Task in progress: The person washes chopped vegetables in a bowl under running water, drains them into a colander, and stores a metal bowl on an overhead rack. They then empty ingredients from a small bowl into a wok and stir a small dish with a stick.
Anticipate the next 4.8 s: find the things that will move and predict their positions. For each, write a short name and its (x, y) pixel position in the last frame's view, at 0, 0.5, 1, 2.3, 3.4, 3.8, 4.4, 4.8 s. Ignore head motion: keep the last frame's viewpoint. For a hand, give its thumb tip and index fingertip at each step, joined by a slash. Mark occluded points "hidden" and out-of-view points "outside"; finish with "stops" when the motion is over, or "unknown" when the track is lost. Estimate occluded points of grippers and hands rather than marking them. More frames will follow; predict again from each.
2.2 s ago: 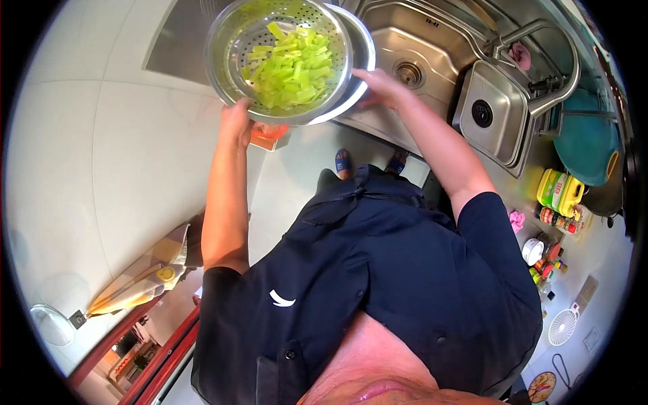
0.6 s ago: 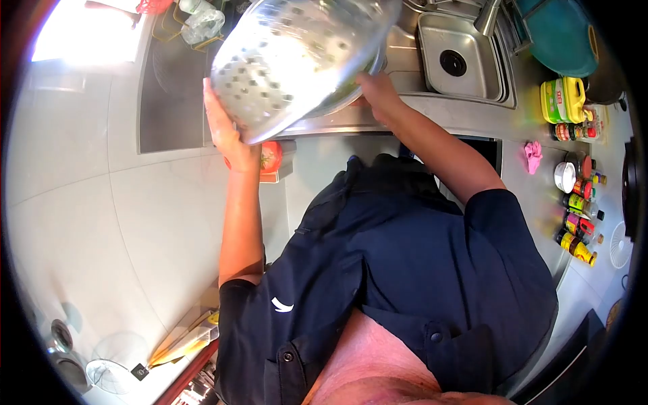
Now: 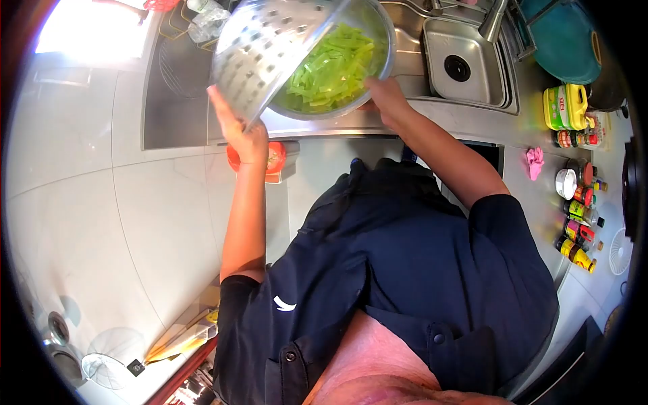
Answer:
perforated steel colander: (271, 53) (294, 46) (243, 38) (345, 43) (416, 27) (427, 25) (436, 30) (443, 34)
large steel bowl: (332, 59) (335, 64) (356, 55) (463, 61) (474, 67) stops
chopped green vegetables: (330, 69) (341, 72) (355, 69) (476, 68) (504, 58) stops
left hand: (242, 107)/(207, 91) (254, 104)/(221, 87) (250, 101)/(252, 96) (342, 102)/(336, 95) (408, 69)/(394, 56) (420, 65)/(404, 51) (424, 68)/(408, 51) (430, 68)/(418, 54)
right hand: (365, 79)/(358, 77) (369, 81)/(362, 76) (387, 79)/(381, 80) (502, 87)/(498, 87) outside/(461, 5) (456, 29)/(449, 12) (456, 58)/(454, 43) (442, 40)/(439, 19)

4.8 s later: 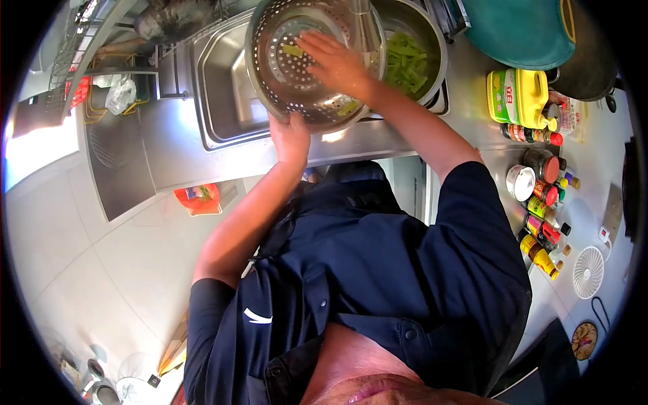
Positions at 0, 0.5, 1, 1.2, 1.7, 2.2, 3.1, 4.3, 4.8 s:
perforated steel colander: (312, 59) (310, 53) (314, 53) (315, 55) (316, 55) (311, 52) (209, 100) (188, 153) (183, 157)
chopped green vegetables: (404, 63) (404, 63) (404, 63) (404, 63) (404, 63) (404, 63) (404, 63) (347, 60) (350, 59)
left hand: (296, 111)/(283, 96) (289, 106)/(277, 90) (289, 105)/(278, 89) (288, 106)/(276, 89) (288, 112)/(261, 83) (280, 112)/(246, 83) (202, 161)/(202, 152) (196, 198)/(197, 192) (191, 193)/(197, 191)
right hand: (312, 66)/(302, 42) (339, 96)/(332, 86) (341, 100)/(331, 90) (365, 70)/(364, 62) (347, 70)/(337, 53) (385, 74)/(386, 68) (414, 69)/(421, 55) (352, 90)/(351, 62) (359, 80)/(358, 62)

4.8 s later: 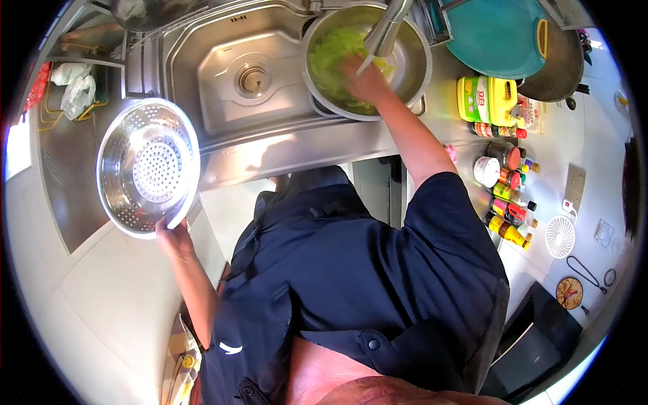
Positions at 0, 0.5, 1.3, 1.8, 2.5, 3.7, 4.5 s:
perforated steel colander: (149, 168) (143, 162) (141, 159) stops
left hand: (164, 211)/(169, 208) (159, 212)/(163, 201) (156, 209)/(156, 199) (149, 230)/(161, 214) (200, 258)/(212, 251) (215, 257)/(222, 251) (246, 269)/(248, 264)
right hand: (345, 82)/(344, 64) (361, 95)/(362, 82) (353, 67)/(352, 50) (335, 78)/(326, 60) (366, 101)/(366, 97) (335, 7)/outside (401, 54)/(402, 49)

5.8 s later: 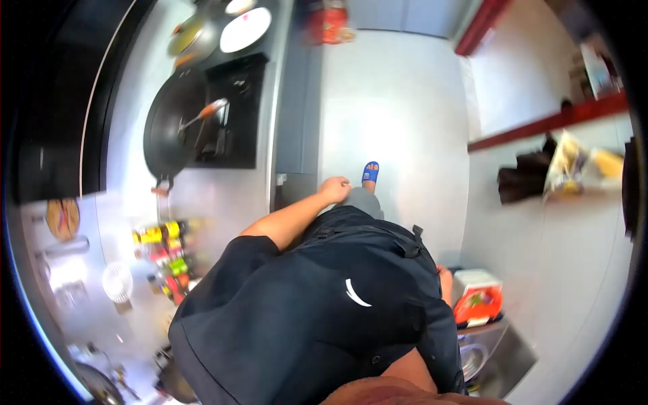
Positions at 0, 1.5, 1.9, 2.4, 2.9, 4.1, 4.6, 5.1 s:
left hand: (350, 184)/(347, 182) (391, 98)/(384, 102) (380, 58)/(372, 69) (381, 45)/(377, 56) outside outside outside/(417, 0) (441, 24)/(430, 39)
right hand: (431, 267)/(433, 270) (475, 89)/(476, 96) (467, 86)/(470, 93) (462, 86)/(463, 93) (477, 77)/(476, 81) (493, 44)/(490, 48) (484, 63)/(483, 69) (477, 20)/(479, 25)

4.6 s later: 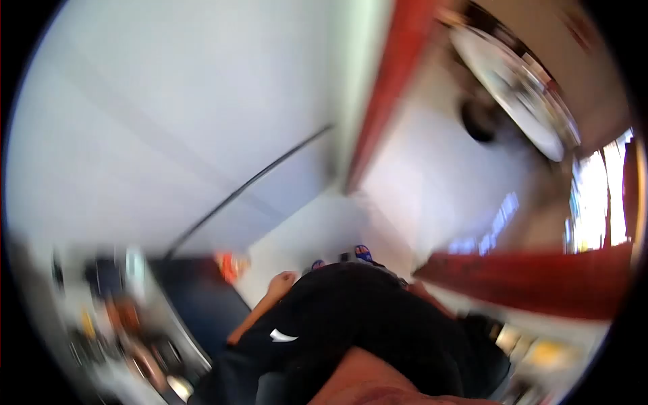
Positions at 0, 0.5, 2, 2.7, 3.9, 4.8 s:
small white bowl: (180, 388) (180, 388) (180, 388) (184, 399) outside outside
ginger and garlic pieces: (183, 393) (183, 393) (183, 393) (185, 399) outside outside
left hand: (293, 272)/(292, 274) (346, 331)/(343, 334) outside outside outside unknown
right hand: (399, 284)/(401, 290) (363, 219)/(368, 222) (188, 392)/(188, 383) (187, 399)/(183, 395) outside outside

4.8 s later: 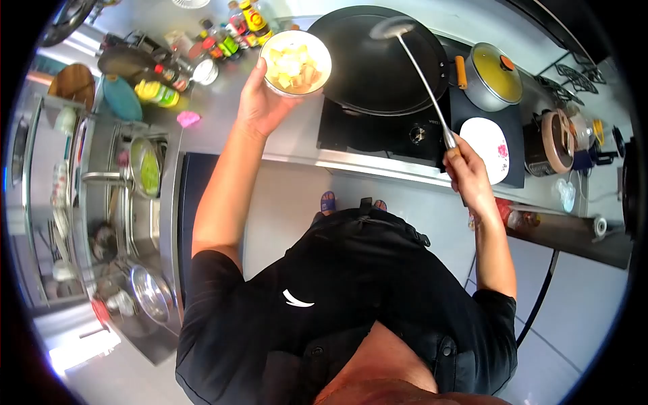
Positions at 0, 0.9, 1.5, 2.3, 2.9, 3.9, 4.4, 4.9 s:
small white bowl: (295, 64) (342, 38) (341, 37) (354, 37) (349, 35) (351, 28) (338, 27) (320, 46)
ginger and garlic pieces: (295, 67) (339, 46) (360, 58) (383, 74) stops
long metal spatula with wooden handle: (425, 86) (386, 80) (392, 88) (394, 92) (417, 93) (439, 90) (436, 95) (425, 92)
left hand: (259, 54)/(292, 45) (316, 12)/(346, 22) (350, 21)/(352, 19) (370, 25)/(366, 28) (362, 22)/(356, 25) (341, 7)/(356, 16) (313, 5)/(343, 12) (274, 31)/(321, 21)
right hand: (451, 153)/(444, 136) (427, 155)/(427, 139) (430, 140)/(433, 129) (425, 144)/(430, 129) (441, 151)/(448, 137) (446, 154)/(449, 141) (444, 153)/(439, 144) (434, 147)/(428, 141)

